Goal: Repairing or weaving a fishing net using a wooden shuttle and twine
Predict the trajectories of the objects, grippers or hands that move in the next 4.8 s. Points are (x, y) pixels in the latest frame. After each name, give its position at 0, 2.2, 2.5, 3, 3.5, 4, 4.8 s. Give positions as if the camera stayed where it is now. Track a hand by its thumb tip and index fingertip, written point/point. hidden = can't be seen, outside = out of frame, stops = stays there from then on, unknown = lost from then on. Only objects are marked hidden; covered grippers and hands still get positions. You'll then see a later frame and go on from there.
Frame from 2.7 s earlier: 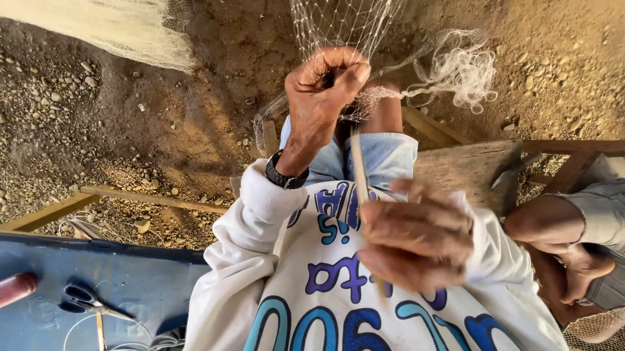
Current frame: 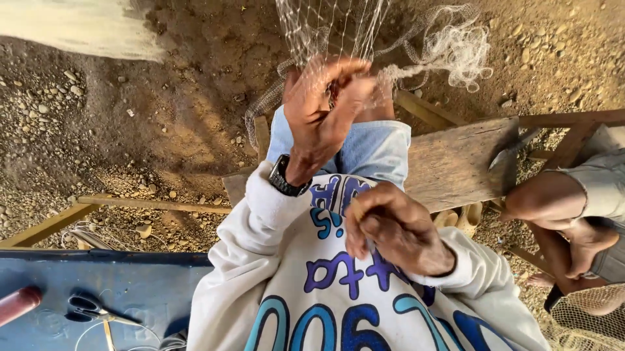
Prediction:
wooden netting shuttle: (359, 213) (574, 145) (506, 171) (263, 265) (386, 81) (349, 146) (608, 113)
white open-mesh fishing net: (332, 37) (276, 20) (285, 7) (322, 35) (318, 30) (333, 26) (309, 25)
left hand: (370, 82)/(364, 67) (296, 53)/(301, 45) (306, 63)/(311, 48) (351, 101)/(347, 93) (321, 78)/(332, 93) (335, 80)/(351, 77) (330, 74)/(336, 67)
right hand: (398, 221)/(364, 210) (596, 160)/(587, 155) (497, 224)/(486, 238) (272, 271)/(251, 259) (391, 74)/(386, 72) (337, 181)/(366, 171) (622, 146)/(615, 162)

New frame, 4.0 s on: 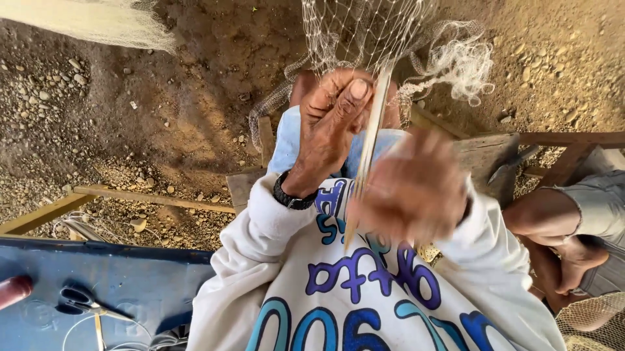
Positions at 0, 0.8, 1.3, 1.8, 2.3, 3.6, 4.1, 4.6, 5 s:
wooden netting shuttle: (368, 156) (610, 136) (502, 74) (468, 12) (440, 10) hidden hidden hidden hidden
white open-mesh fishing net: (361, 39) (340, 37) (319, 34) (332, 29) (323, 29) (295, 31) (352, 46) (360, 52) (364, 55)
left hand: (359, 91)/(374, 88) (357, 85)/(362, 78) (327, 81)/(341, 75) (334, 90)/(348, 83) (329, 91)/(339, 81) (294, 86)/(307, 79) (341, 91)/(354, 92) (354, 99)/(366, 106) (358, 100)/(371, 105)
right hand: (355, 190)/(383, 181) (622, 168)/(615, 183) (506, 48)/(508, 44) outside/(450, 4) outside unknown

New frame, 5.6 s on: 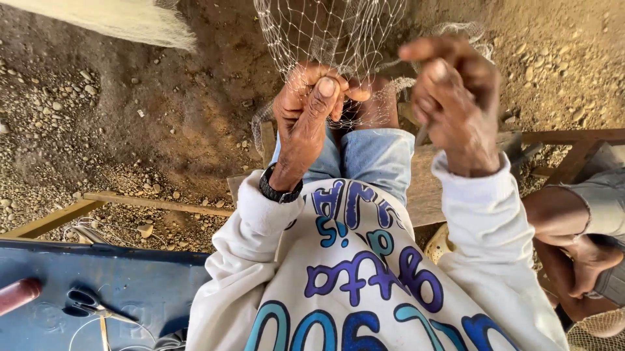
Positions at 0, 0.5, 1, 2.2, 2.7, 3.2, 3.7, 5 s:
wooden netting shuttle: (430, 107) (421, 58) (452, 59) (461, 30) (464, 29) (469, 24) (397, 59) (407, 5)
white open-mesh fishing net: (329, 39) (332, 23) (367, 3) outside outside outside (345, 8) outside
left hand: (331, 86)/(344, 86) (333, 75)/(346, 82) (363, 58)/(374, 40) (400, 21)/(381, 44) (391, 3)/(406, 16) (392, 27)/(395, 18) (360, 49)/(360, 56) outside
right hand: (441, 75)/(442, 66) (397, 30)/(398, 51) (409, 46)/(405, 43) (417, 41)/(419, 32) (435, 40)/(442, 15) (424, 22)/(417, 24) (378, 50)/(380, 44) outside

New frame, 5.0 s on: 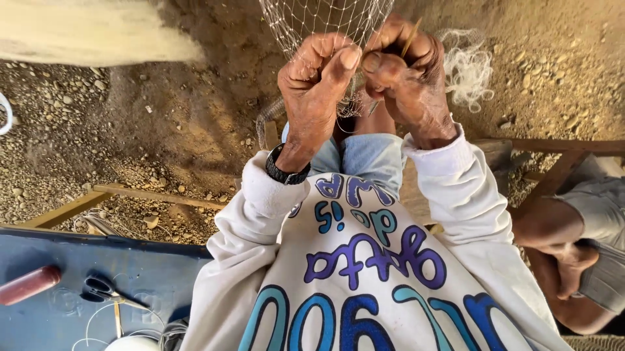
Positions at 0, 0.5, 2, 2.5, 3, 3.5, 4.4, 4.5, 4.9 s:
wooden netting shuttle: (400, 60) (413, 20) (459, 192) hidden hidden hidden (392, 207) (388, 211) (345, 250)
white open-mesh fishing net: (330, 20) outside (347, 58) (357, 72) (366, 78) (374, 80) (361, 77) stops
left hand: (354, 54)/(354, 57) (349, 30)/(345, 41) (352, 92)/(362, 91) (361, 107)/(369, 110) (369, 114)/(375, 116) (377, 115)/(383, 118) (322, 103)/(359, 93) (330, 112)/(358, 96) (387, 124)/(388, 122)
right hand: (371, 50)/(367, 49) (368, 16)/(372, 13) (463, 197)/(451, 175) (435, 197)/(427, 184) (453, 205)/(460, 189) (459, 213)/(470, 197) (387, 214)/(380, 199) (378, 218)/(370, 204) (338, 249)/(328, 230)

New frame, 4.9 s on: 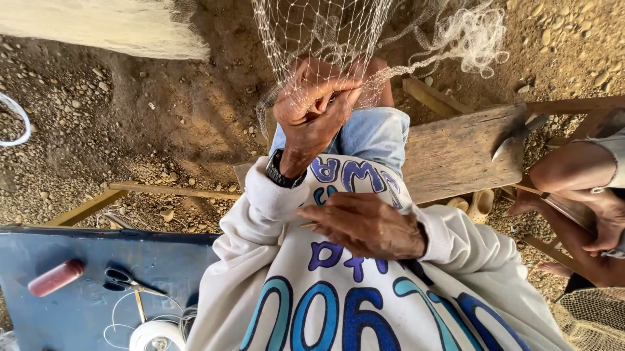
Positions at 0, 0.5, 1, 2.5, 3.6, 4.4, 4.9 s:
wooden netting shuttle: (322, 225) (268, 219) (388, 44) (363, 25) (368, 145) (349, 145) (386, 138)
white open-mesh fishing net: (320, 41) (306, 26) (312, 5) outside (325, 24) (330, 39) (320, 36)
left hand: (355, 88)/(355, 86) (341, 85)/(344, 79) (338, 66)/(339, 68) (339, 52)/(345, 56) (334, 72)/(338, 65) (345, 78)/(345, 79) (326, 68)/(332, 66)
right hand: (318, 225)/(302, 206) (289, 233)/(258, 206) (412, 23)/(396, 21) (419, 53)/(358, 49) (374, 151)/(362, 135) (349, 151)/(343, 136) (395, 147)/(385, 129)

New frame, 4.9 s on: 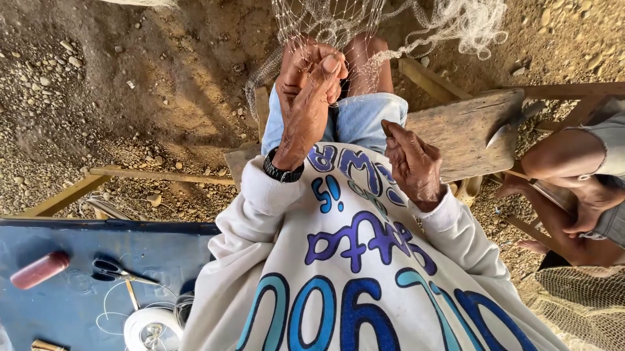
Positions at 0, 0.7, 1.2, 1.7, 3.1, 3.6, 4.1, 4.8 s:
wooden netting shuttle: (391, 134) (374, 143) (373, 141) (357, 143) (396, 147) (338, 192) (359, 148) (404, 53)
white open-mesh fishing net: (327, 24) (327, 28) (330, 30) (341, 35) (327, 35) (324, 40) (314, 20) (321, 26)
left hand: (333, 63)/(339, 60) (351, 70)/(349, 64) (351, 71)/(327, 41) (360, 73)/(351, 86) (315, 51)/(356, 50) (353, 88)/(352, 87) (353, 75)/(350, 74) (346, 89)/(343, 87)
right hand: (399, 143)/(390, 125) (376, 153)/(372, 134) (376, 151)/(370, 132) (357, 149)/(353, 134) (398, 153)/(396, 136) (346, 199)/(328, 183) (505, 77)/(454, 28) (384, 52)/(384, 49)

